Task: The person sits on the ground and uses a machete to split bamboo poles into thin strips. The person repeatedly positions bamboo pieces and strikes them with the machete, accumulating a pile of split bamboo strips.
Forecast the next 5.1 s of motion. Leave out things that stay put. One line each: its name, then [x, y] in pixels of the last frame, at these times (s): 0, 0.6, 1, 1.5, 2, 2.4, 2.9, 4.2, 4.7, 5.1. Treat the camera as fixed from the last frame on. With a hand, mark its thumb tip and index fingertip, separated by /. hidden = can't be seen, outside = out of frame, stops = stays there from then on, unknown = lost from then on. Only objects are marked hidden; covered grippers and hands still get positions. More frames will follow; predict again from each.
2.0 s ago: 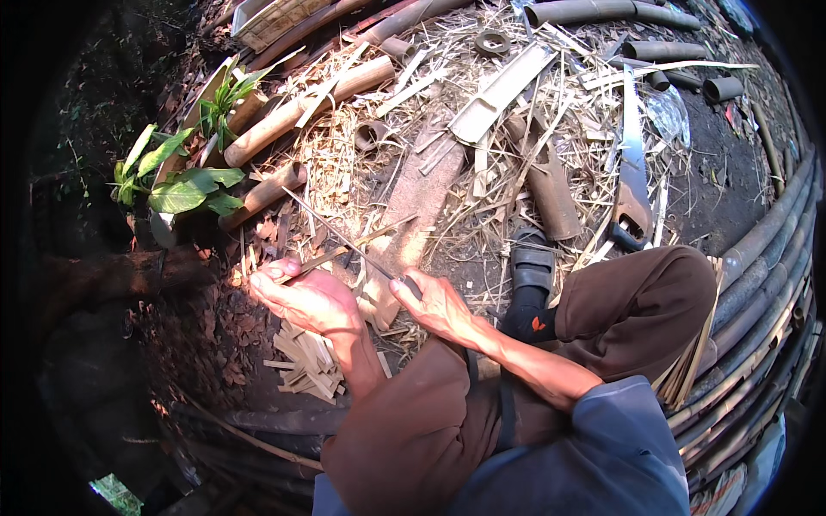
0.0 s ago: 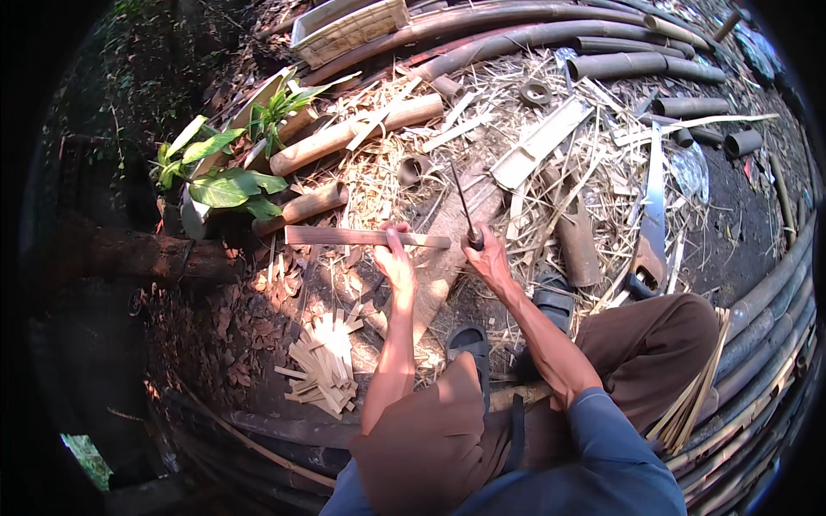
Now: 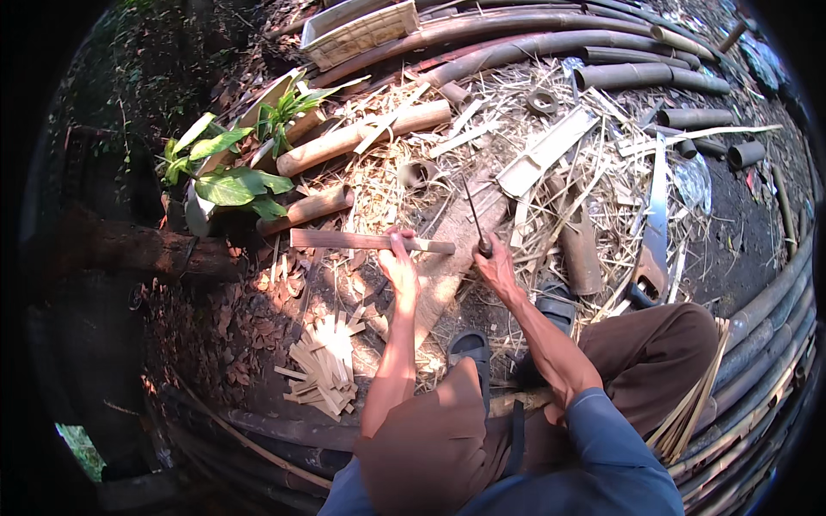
machete with dark handle: [475, 217] [432, 186] [406, 248] [469, 221] [416, 286] [436, 267] [442, 267] [432, 262] [392, 269] [460, 265]
flat bamboo slat: [372, 241] [411, 266] [394, 271] [353, 257] [384, 269] [397, 271] [402, 262] [409, 272] [407, 274] [402, 272]
left hand: [395, 234]/[390, 227] [411, 326]/[416, 323] [382, 315]/[405, 310] [372, 258]/[371, 246] [306, 271]/[311, 264] [328, 276]/[338, 277] [329, 270]/[336, 270] [321, 296]/[345, 304] [349, 299]/[348, 303] [304, 294]/[329, 299]
right hand: [477, 251]/[481, 245] [483, 220]/[493, 226] [466, 261]/[481, 259] [492, 281]/[503, 260] [444, 322]/[446, 310] [457, 300]/[466, 302] [453, 289]/[461, 302] [450, 295]/[458, 300] [426, 308]/[437, 312] [474, 289]/[483, 297]

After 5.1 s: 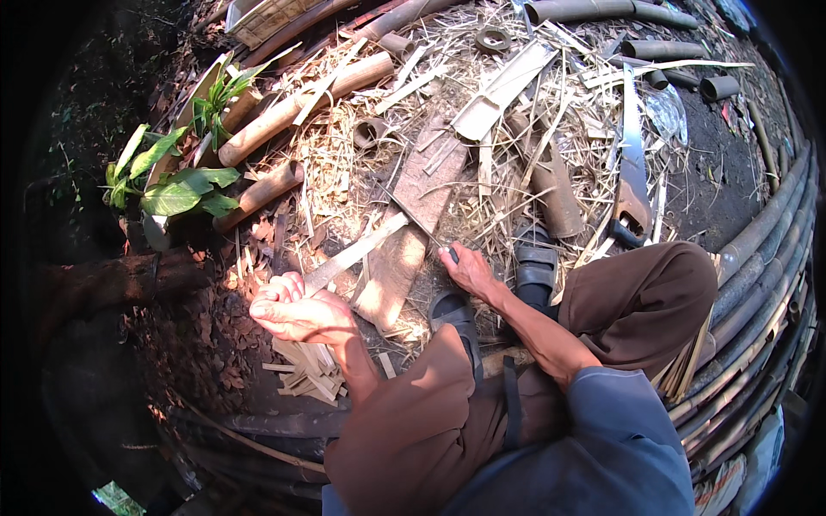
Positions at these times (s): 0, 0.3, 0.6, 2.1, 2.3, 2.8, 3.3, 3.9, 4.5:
machete with dark handle: [421, 226] [380, 239] [428, 229] [438, 230] [416, 220] [340, 237] [330, 291] [401, 146] [390, 162]
flat bamboo slat: [351, 254] [342, 257] [344, 252] [350, 244] [317, 237] [351, 267] [325, 262] [336, 283] [352, 271]
left hand: [248, 306]/[278, 302] [243, 303]/[275, 299] [239, 289]/[269, 279] [281, 250]/[303, 249] [350, 227]/[344, 216] [365, 300]/[364, 298] [344, 303]/[352, 311] [355, 328]/[361, 325] [368, 320]/[370, 324]
right hand: [440, 250]/[451, 256] [424, 266]/[435, 267] [449, 254]/[460, 258] [458, 259]/[468, 266] [440, 259]/[449, 252] [404, 230]/[416, 217] [402, 282]/[411, 269] [454, 190]/[463, 194] [445, 195]/[457, 195]

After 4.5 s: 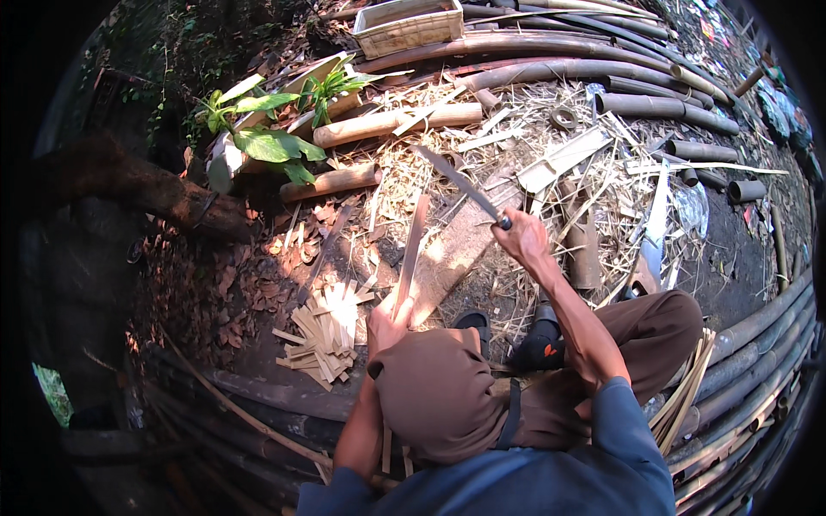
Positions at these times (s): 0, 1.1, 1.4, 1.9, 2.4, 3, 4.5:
machete with dark handle: [465, 187] [455, 205] [457, 211] [452, 208] [449, 201] [437, 195] [384, 276]
flat bamboo slat: [410, 258] [443, 246] [452, 244] [453, 240] [456, 237] [451, 237] [400, 254]
left hand: [409, 302]/[408, 308] [435, 232]/[458, 241] [444, 236]/[470, 242] [441, 229]/[472, 232] [448, 233]/[469, 233] [438, 240]/[460, 243] [328, 259]/[335, 269]
right hand: [499, 225]/[507, 229] [481, 247]/[464, 265] [484, 251]/[476, 277] [480, 254]/[471, 278] [474, 266]/[465, 239] [464, 273]/[459, 236] [425, 308]/[434, 314]

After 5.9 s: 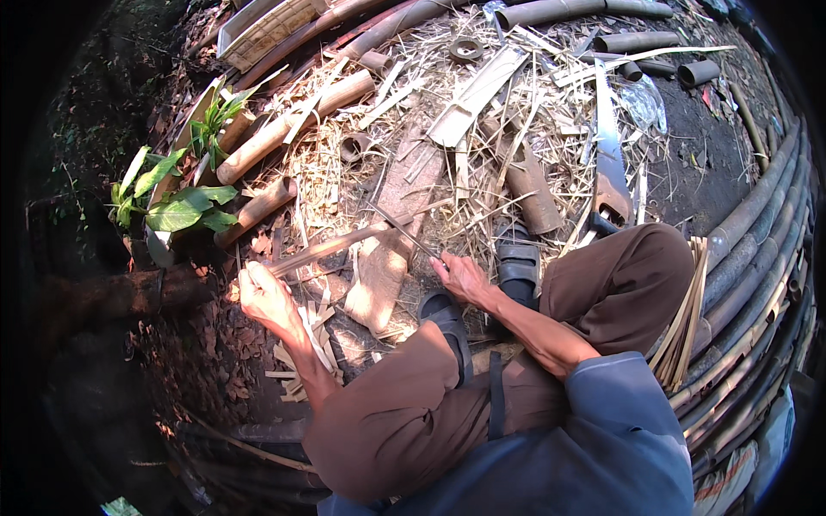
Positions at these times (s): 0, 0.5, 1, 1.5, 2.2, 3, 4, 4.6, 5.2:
machete with dark handle: [409, 236] [427, 209] [365, 203] [352, 212] [326, 199] [310, 181] [313, 203] [344, 206] [383, 228]
flat bamboo slat: [329, 246] [337, 209] [368, 222] [377, 223] [370, 220] [355, 211] [341, 242] [350, 235] [364, 244]
left hand: [253, 262]/[270, 280] [303, 204]/[299, 181] [358, 217]/[385, 218] [369, 223]/[396, 210] [359, 225]/[386, 220] [332, 214]/[369, 203] [271, 296]/[271, 259] [364, 224]/[370, 206] [374, 235]/[382, 222]
right hand: [435, 262]/[446, 267] [443, 248]/[442, 223] [406, 248]/[398, 257] [397, 251]/[401, 274] [387, 275]/[369, 225] [368, 261]/[360, 210] [374, 255]/[377, 217] [405, 248]/[397, 217] [447, 228]/[443, 219]

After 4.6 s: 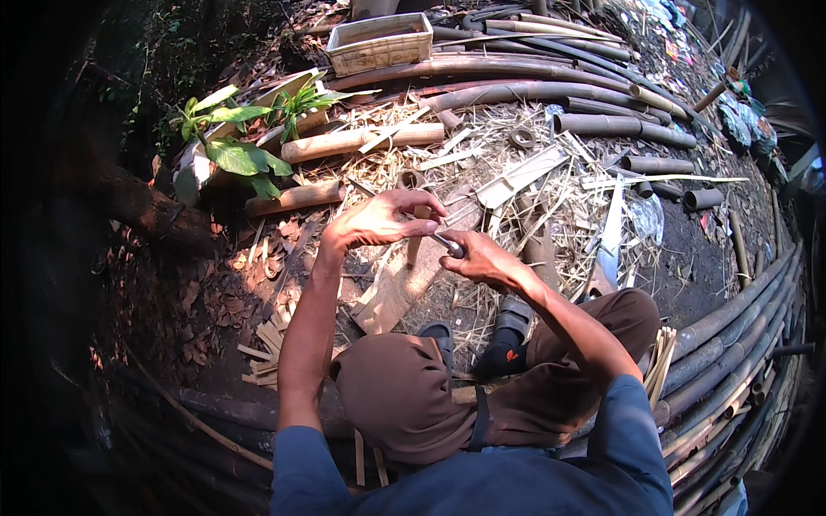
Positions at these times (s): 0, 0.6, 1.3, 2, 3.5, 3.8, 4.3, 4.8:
machete with dark handle: [408, 217] [431, 244] [426, 257] [424, 246] [448, 200] [449, 215] [445, 228] [426, 195]
flat bamboo slat: [418, 232] [427, 242] [399, 224] [410, 230] [462, 183] [463, 188] [461, 196] [443, 204]
left hand: [436, 226]/[439, 219] [438, 238]/[445, 232] [365, 184]/[367, 148] [379, 185]/[380, 135] [463, 151]/[456, 163] [461, 152]/[453, 166] [451, 151]/[445, 169] [423, 155]/[420, 176]
right hand: [445, 263]/[442, 241] [480, 259]/[478, 252] [464, 314]/[455, 290] [455, 291]/[445, 273] [463, 236]/[462, 236] [461, 245]/[460, 243] [457, 255]/[458, 251] [438, 251]/[446, 262]

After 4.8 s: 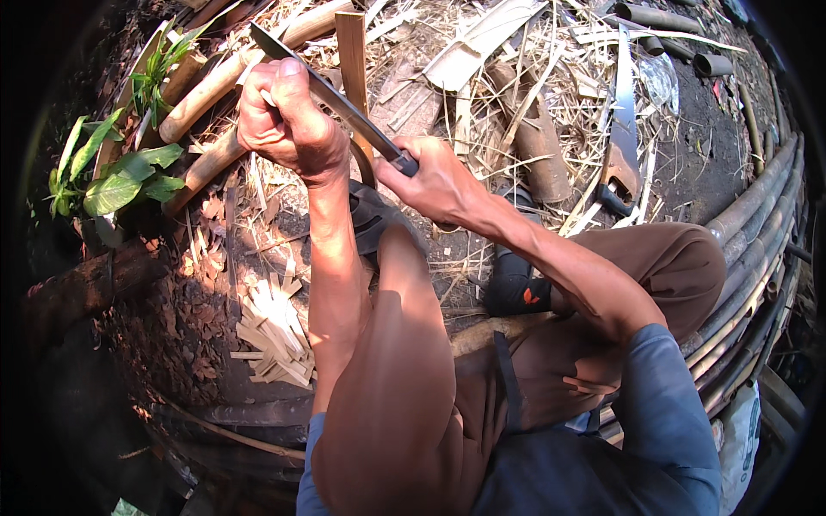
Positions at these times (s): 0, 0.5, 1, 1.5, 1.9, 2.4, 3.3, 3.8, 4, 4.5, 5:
machete with dark handle: [341, 106] [369, 184] [350, 173] [355, 186] [323, 192] [356, 220] [351, 224] [349, 224] [234, 321] [227, 311] [245, 318]
flat bamboo slat: [357, 135] [355, 130] [324, 135] [350, 165] [306, 228] [327, 265] [323, 274] [324, 278] stops
left hand: [283, 64]/[296, 102] [262, 50]/[273, 97] [221, 114]/[243, 153] [248, 130]/[268, 154] [175, 214]/[219, 226] [204, 313]/[245, 307] [259, 307]/[242, 291] [267, 312]/[255, 304] [273, 321]/[263, 316] [272, 321]/[269, 323] [275, 314]/[279, 323]
right hand: [387, 185]/[404, 193] [401, 222]/[407, 198] [404, 226]/[409, 210] [400, 228]/[395, 214] [380, 262]/[388, 243] [391, 266]/[398, 253] [396, 272]/[401, 253] [392, 274]/[397, 252] [364, 304]/[362, 282] [347, 332]/[345, 301] [368, 301]/[366, 281]

